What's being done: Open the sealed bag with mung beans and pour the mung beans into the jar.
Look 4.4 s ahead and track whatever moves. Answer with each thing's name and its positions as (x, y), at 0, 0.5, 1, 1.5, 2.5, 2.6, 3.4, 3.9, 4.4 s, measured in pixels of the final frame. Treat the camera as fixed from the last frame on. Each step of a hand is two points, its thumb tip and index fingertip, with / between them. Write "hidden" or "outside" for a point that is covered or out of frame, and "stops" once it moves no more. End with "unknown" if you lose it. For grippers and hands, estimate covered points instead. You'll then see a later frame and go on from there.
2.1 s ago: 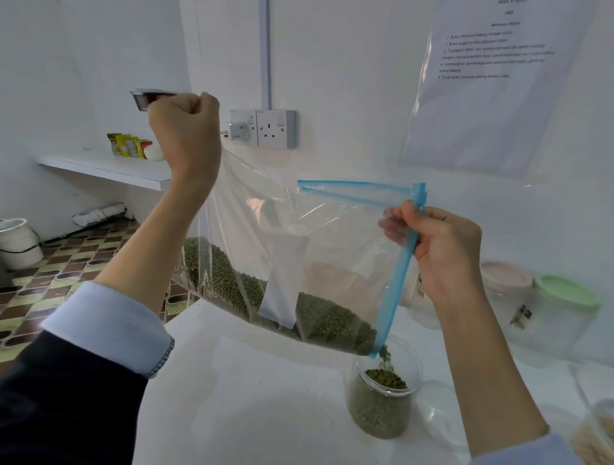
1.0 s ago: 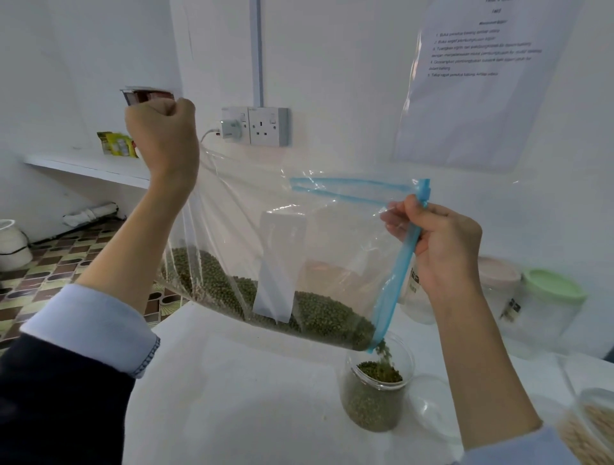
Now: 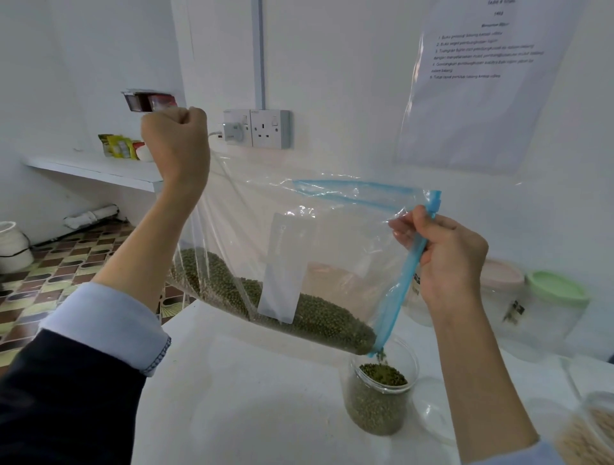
clear zip bag of mung beans: (290, 261) (289, 266) (296, 265) (298, 264) (288, 264) (291, 261) (303, 262) (307, 259) (300, 262)
left hand: (194, 121)/(181, 135) (203, 105)/(196, 130) (220, 99)/(208, 123) (218, 92)/(204, 118) (195, 120)/(190, 138) (195, 116)/(192, 137) (217, 107)/(211, 135) (221, 107)/(214, 133) (209, 101)/(203, 129)

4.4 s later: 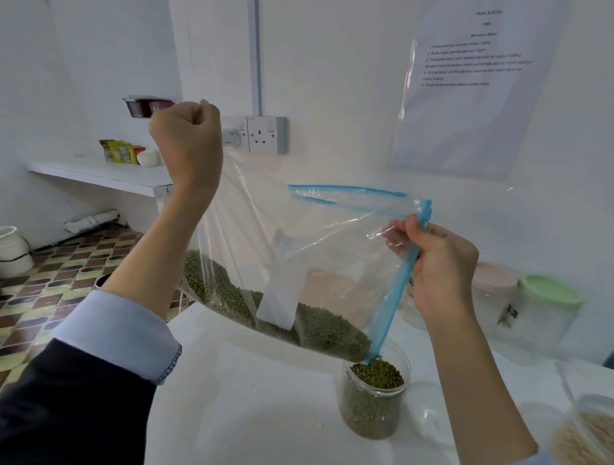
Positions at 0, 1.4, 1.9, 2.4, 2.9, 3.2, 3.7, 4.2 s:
left hand: (202, 109)/(195, 136) (199, 116)/(192, 140) (202, 118)/(193, 142) (203, 123)/(189, 143) (199, 125)/(188, 143) (209, 120)/(198, 140) (204, 118)/(193, 136) (209, 121)/(194, 134)

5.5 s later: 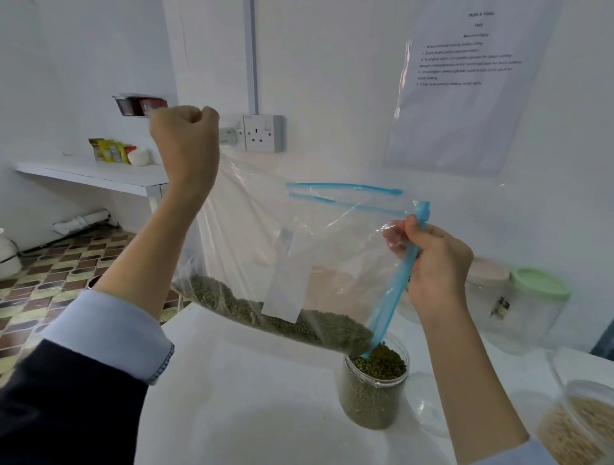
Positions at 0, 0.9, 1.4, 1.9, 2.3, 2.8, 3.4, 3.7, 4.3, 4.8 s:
clear zip bag of mung beans: (291, 265) (290, 265) (289, 266) (301, 265) (289, 266) (293, 266) (298, 267) (305, 266) (287, 267) (275, 269)
left hand: (209, 121)/(198, 138) (202, 116)/(194, 137) (200, 117)/(190, 138) (209, 121)/(195, 139) (207, 113)/(196, 134) (213, 111)/(204, 130) (221, 116)/(209, 135) (224, 120)/(215, 139) (197, 127)/(189, 145) (196, 138)/(192, 159)
right hand: (403, 218)/(400, 223) (400, 216)/(397, 220) (398, 216)/(397, 220) (408, 214)/(407, 219) (399, 220)/(398, 223) (402, 221)/(403, 225) (405, 222)/(405, 226) (413, 221)/(412, 224) (392, 217)/(390, 222) (354, 210)/(352, 211)

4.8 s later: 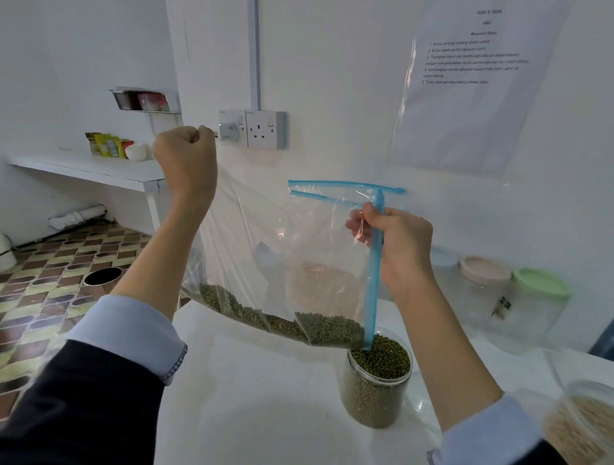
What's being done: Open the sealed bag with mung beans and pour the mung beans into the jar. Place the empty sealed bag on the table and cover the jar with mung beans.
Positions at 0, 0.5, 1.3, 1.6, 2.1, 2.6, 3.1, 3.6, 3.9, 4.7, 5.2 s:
clear zip bag of mung beans: (280, 267) (285, 273) (284, 283) (289, 283) (296, 286) (287, 269) (274, 282) (277, 281) (287, 272) stops
clear round lid: (422, 400) (422, 400) (422, 400) (422, 400) (422, 400) (422, 400) (422, 400) (422, 400) (422, 400) (443, 353) (384, 347)
left hand: (201, 133)/(197, 154) (185, 199)/(193, 211) (196, 227)/(182, 229) (306, 192)/(310, 195) (330, 204)/(333, 200) (259, 158)/(266, 160) (200, 207)/(207, 211) (196, 187)/(195, 187) (369, 212)/(373, 215) (362, 314)/(388, 336) (358, 325)/(378, 341)
right hand: (360, 208)/(359, 210) (336, 208)/(336, 211) (323, 219)/(322, 222) (318, 218)/(319, 220) (314, 249)/(313, 244) (331, 258)/(334, 258) (285, 222)/(290, 222) (314, 169)/(314, 183) (392, 207)/(384, 211) (422, 335)/(451, 322) (402, 379)/(401, 347)

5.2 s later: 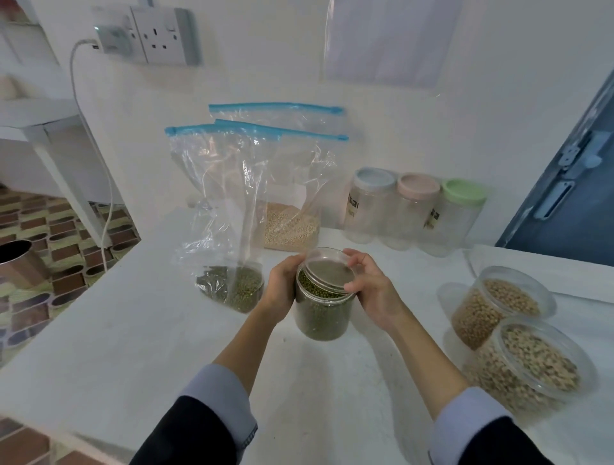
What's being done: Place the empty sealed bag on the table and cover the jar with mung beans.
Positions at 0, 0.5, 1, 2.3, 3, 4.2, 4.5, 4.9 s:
wide clear jar of mung beans: (322, 305) (324, 305) (331, 311) (446, 335) (454, 322) stops
clear round lid: (329, 268) (328, 280) (335, 289) (449, 308) (459, 306) stops
tall empty clear plastic jar: (451, 221) (451, 221) (451, 221) (451, 221) (456, 222) (322, 301) stops
green screw lid: (464, 191) (464, 191) (464, 191) (464, 191) (469, 190) (312, 248) (324, 257) (324, 258)
left hand: (305, 254)/(326, 265) (313, 270)/(324, 264) (339, 334)/(318, 268) (436, 344)/(441, 290) (403, 252)/(414, 241) (347, 291)/(308, 247) (344, 297)/(304, 249) (345, 301)/(305, 251)
right hand: (349, 294)/(347, 266) (341, 302)/(323, 263) (322, 302)/(333, 246) (429, 257)/(435, 265) (456, 206)/(480, 197) (293, 262)/(311, 223) (326, 266)/(338, 232) (358, 254)/(330, 242)

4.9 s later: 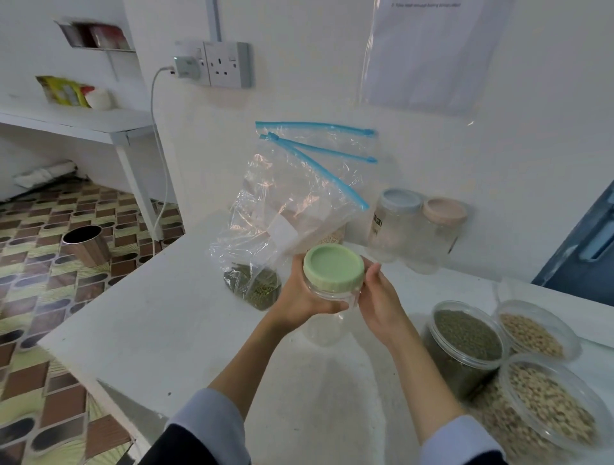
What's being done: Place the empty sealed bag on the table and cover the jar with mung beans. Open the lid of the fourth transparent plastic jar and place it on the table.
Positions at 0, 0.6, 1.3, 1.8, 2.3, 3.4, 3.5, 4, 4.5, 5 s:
clear zip bag of mung beans: (278, 221) (278, 221) (278, 221) (278, 221) (278, 221) (267, 222) (270, 209) (263, 193) (274, 193) (290, 182)
tall empty clear plastic jar: (329, 307) (325, 311) (329, 301) (328, 300) (331, 294) stops
green screw lid: (333, 266) (317, 265) (374, 280) (364, 313) stops
left hand: (348, 308)/(320, 258) (342, 309)/(319, 260) (348, 310)/(322, 258) (348, 310)/(322, 256) (270, 247)/(271, 241) (258, 136)/(260, 143) (255, 158)/(254, 167) (222, 222)/(226, 231) (228, 217)/(228, 229) (213, 184)/(217, 183)
right hand: (362, 264)/(344, 253) (292, 272)/(306, 233) (380, 275)/(386, 264) (375, 308)/(383, 301) (382, 195)/(376, 184) (262, 125)/(268, 132) (258, 104)/(265, 113) (239, 93)/(248, 102) (255, 109)/(263, 117) (289, 72)/(291, 88)

